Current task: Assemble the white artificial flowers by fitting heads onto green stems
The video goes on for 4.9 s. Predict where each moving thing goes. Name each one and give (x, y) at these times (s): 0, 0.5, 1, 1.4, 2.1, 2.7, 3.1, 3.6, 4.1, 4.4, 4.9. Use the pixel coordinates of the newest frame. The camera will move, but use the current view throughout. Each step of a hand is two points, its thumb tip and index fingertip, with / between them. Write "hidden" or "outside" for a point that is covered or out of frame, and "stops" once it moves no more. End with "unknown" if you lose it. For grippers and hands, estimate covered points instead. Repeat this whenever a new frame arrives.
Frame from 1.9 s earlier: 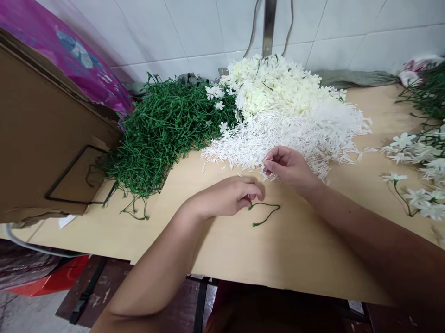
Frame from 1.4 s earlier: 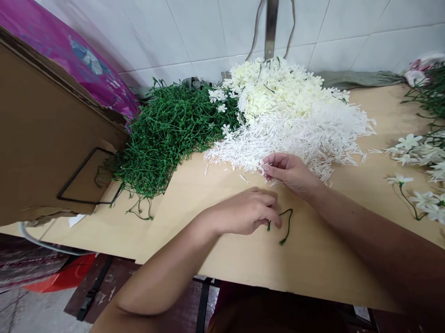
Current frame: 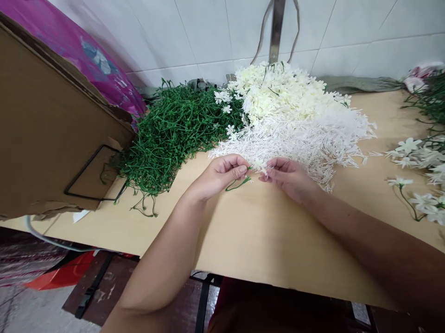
green forked stem: (238, 184) (252, 179) (251, 179) (254, 182) (259, 179) (260, 177) (258, 177) (258, 182) (259, 187) (259, 190) (258, 191)
white flower head: (263, 169) (261, 167) (260, 170) (259, 172) (261, 172) (262, 174) (264, 171) (266, 170) (263, 172) (264, 176) (265, 180)
left hand: (254, 169)/(247, 171) (264, 171)/(253, 179) (263, 171)/(253, 179) (265, 170)/(255, 176) (264, 171)/(253, 176) (267, 171)/(254, 178) (266, 167)/(255, 176) (270, 172)/(263, 180) (263, 175)/(260, 185) (266, 176)/(256, 188) (272, 177)/(258, 190)
right hand: (263, 170)/(266, 169) (267, 170)/(268, 168) (262, 172)/(267, 170) (256, 176)/(266, 173) (259, 180)/(268, 174) (260, 181)/(267, 175) (263, 174)/(267, 172) (269, 171)/(271, 169) (263, 174)/(269, 173) (262, 182)/(268, 175) (263, 187)/(268, 179)

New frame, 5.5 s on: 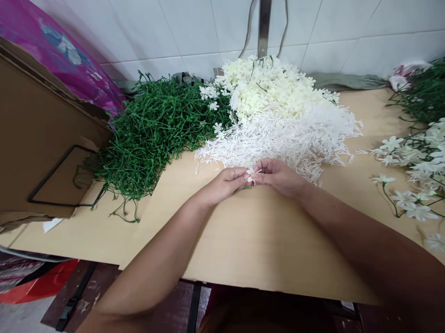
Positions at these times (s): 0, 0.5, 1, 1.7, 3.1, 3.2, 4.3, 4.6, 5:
green forked stem: (248, 187) (246, 190) (258, 212) (273, 213) stops
white flower head: (251, 176) (252, 177) (270, 200) (279, 192) stops
white flower head: hidden hidden hidden (237, 156) (238, 168) (247, 164) (256, 170) (264, 175) (267, 170)
thin white stamen pin: hidden hidden hidden hidden (291, 157) (290, 165) (267, 174) (269, 176) hidden
left hand: (259, 176)/(250, 188) (258, 181)/(248, 190) (248, 169)/(244, 184) (243, 161)/(240, 172) (240, 171)/(240, 164) (245, 167)/(245, 161) (251, 169)/(248, 170) (260, 176)/(259, 176) (269, 176)/(262, 177)
right hand: (251, 179)/(256, 177) (248, 183)/(255, 178) (270, 202)/(270, 198) (242, 155)/(239, 153) (288, 162)/(283, 160) (286, 168)/(283, 164) (268, 177)/(267, 179) (272, 176)/(273, 181) (273, 176)/(272, 177)

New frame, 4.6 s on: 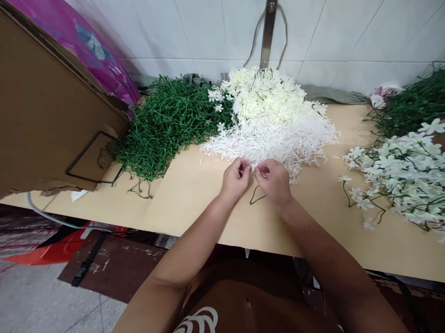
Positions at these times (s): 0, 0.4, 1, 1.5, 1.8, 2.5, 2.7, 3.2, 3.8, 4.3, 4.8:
green forked stem: (256, 197) (256, 197) (256, 197) (256, 197) (256, 197) (262, 198) (262, 191) (252, 181) (250, 189) (249, 191) (247, 193)
white flower head: (263, 182) (263, 182) (263, 182) (263, 182) (263, 182) (258, 186) (265, 187) (257, 184) (257, 186) (258, 189) (256, 192)
white flower head: (252, 168) (254, 164) (254, 166) (257, 167) (259, 170) (274, 167) (271, 168) (262, 174) (259, 175) (258, 178) (256, 180)
left hand: (250, 169)/(249, 169) (255, 169)/(251, 169) (253, 166)/(248, 167) (255, 165)/(252, 167) (262, 171)/(256, 168) (267, 204)/(262, 197) (263, 198)/(262, 200) (258, 178)/(255, 181) (257, 177)/(254, 181) (256, 177)/(252, 182) (255, 177)/(249, 186)
right hand: (258, 169)/(258, 173) (259, 169)/(258, 170) (257, 167)/(259, 169) (260, 167)/(262, 169) (260, 167)/(263, 170) (273, 163)/(277, 164) (271, 166)/(274, 166) (263, 173)/(264, 175) (261, 177)/(263, 178) (255, 181)/(260, 180) (254, 183)/(260, 181)

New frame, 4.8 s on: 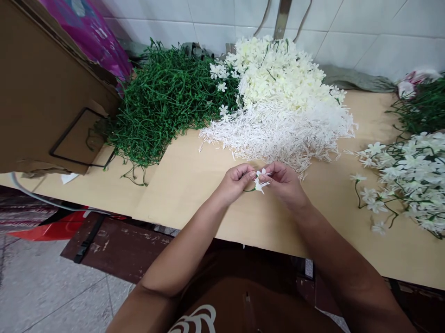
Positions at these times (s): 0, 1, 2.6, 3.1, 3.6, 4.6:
white flower head: (224, 110) (224, 110) (224, 110) (224, 110) (229, 122) (240, 149)
left hand: (262, 172)/(253, 180) (261, 176)/(249, 188) (263, 171)/(263, 184) (269, 187)/(268, 196) (267, 188)/(272, 192) (245, 150)/(239, 151)
right hand: (259, 178)/(265, 176) (254, 187)/(263, 182) (320, 165)/(324, 169) (332, 125)/(331, 125) (222, 115)/(220, 112) (241, 143)/(240, 144)

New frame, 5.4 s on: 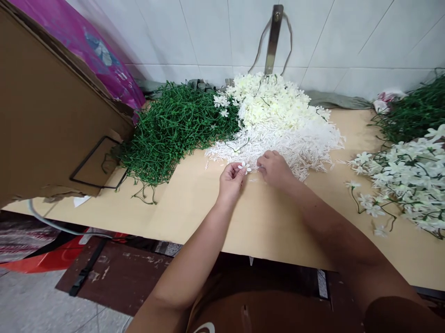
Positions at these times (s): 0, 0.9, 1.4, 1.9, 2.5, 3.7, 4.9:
white flower head: (245, 168) (256, 175) (250, 172) (253, 173) (253, 176) (259, 176) (255, 179)
thin white stamen pin: (257, 166) (258, 184) (253, 185) (259, 179) (257, 178) hidden hidden
left hand: (251, 166)/(242, 166) (256, 178)/(255, 174) (253, 173)/(247, 171) (251, 173)/(249, 172) (253, 175)/(251, 174) (262, 176)/(255, 174) (262, 174)/(253, 180)
right hand: (261, 168)/(258, 168) (260, 179)/(260, 178) (256, 188)/(255, 189) (262, 180)/(263, 182) (260, 180)/(259, 183) (261, 177)/(264, 177) (260, 183)/(264, 181)

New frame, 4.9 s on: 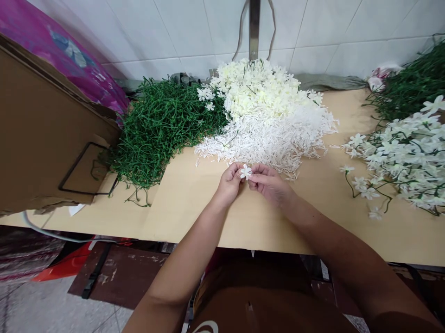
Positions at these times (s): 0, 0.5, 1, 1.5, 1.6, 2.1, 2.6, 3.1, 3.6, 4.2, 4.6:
white flower head: (245, 172) (248, 173) (250, 176) (255, 170) (254, 171) (254, 171) (260, 166) (258, 167) stops
green forked stem: (228, 142) (228, 142) (228, 142) (237, 132) (237, 129) (218, 149) (247, 193) (244, 193) (242, 193) (240, 193) (238, 195)
left hand: (249, 167)/(242, 174) (252, 168)/(244, 175) (253, 172)/(246, 175) (237, 135)/(236, 136) (235, 129)/(235, 132) (216, 116)/(213, 123) (259, 167)/(251, 177) stops
right hand: (248, 176)/(253, 174) (244, 178)/(251, 173) (247, 176)/(253, 175) (254, 170)/(257, 171) (253, 170)/(257, 171) (252, 174)/(256, 173) (261, 166)/(262, 168) (259, 168)/(262, 168) (256, 169)/(261, 169) (257, 170)/(260, 169) (253, 172)/(261, 170)

